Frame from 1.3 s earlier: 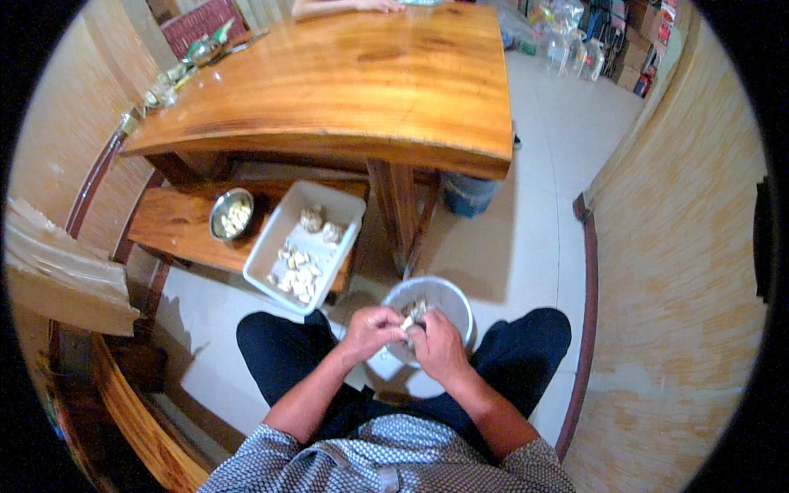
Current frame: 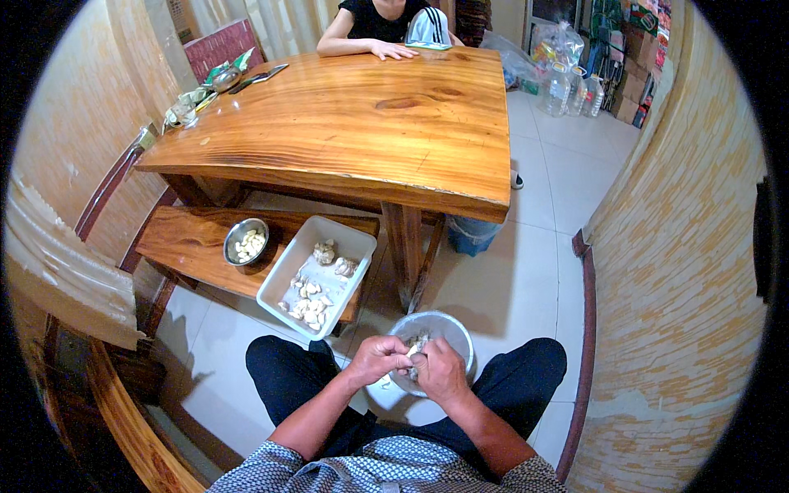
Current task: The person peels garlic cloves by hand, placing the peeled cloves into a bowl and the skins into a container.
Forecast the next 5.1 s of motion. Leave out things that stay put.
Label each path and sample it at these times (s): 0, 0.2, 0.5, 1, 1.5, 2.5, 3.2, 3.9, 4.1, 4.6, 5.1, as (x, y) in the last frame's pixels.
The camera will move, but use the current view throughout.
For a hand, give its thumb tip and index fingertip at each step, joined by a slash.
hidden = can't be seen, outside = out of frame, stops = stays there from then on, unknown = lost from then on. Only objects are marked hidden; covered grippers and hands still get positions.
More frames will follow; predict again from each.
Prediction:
garlic clove: (412, 350) (413, 350) (413, 348) (412, 351) (411, 352) (408, 345) (409, 350) (414, 348) (413, 347) (413, 347) (402, 333)
small dark-handled knife: (422, 352) (423, 352) (424, 352) (426, 353) (426, 357) (429, 359) (428, 354) (433, 366) (431, 367) (428, 353) (438, 364)
left hand: (410, 361)/(407, 360) (410, 360)/(407, 360) (408, 359)/(405, 359) (407, 358)/(406, 359) (408, 361)/(405, 359) (403, 354)/(404, 350) (410, 360)/(400, 353) (412, 353)/(412, 354) (412, 354)/(411, 354) (412, 357)/(406, 353) (395, 333)/(404, 340)
right hand: (412, 356)/(424, 356) (414, 354)/(426, 354) (414, 356)/(423, 355) (411, 356)/(428, 350) (409, 358)/(424, 353) (417, 358)/(422, 353) (419, 351)/(423, 346) (423, 344)/(423, 343) (421, 345)/(421, 348) (420, 353)/(428, 346) (421, 350)/(423, 339)

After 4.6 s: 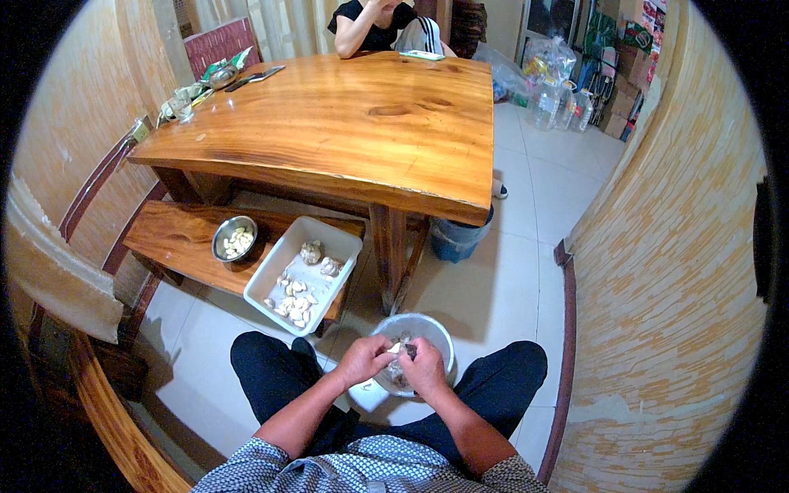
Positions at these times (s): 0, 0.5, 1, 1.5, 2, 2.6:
garlic clove: (396, 348) (385, 332) (394, 341) stops
left hand: (395, 357)/(389, 353) (379, 333)/(388, 340) (388, 343)/(394, 349) stops

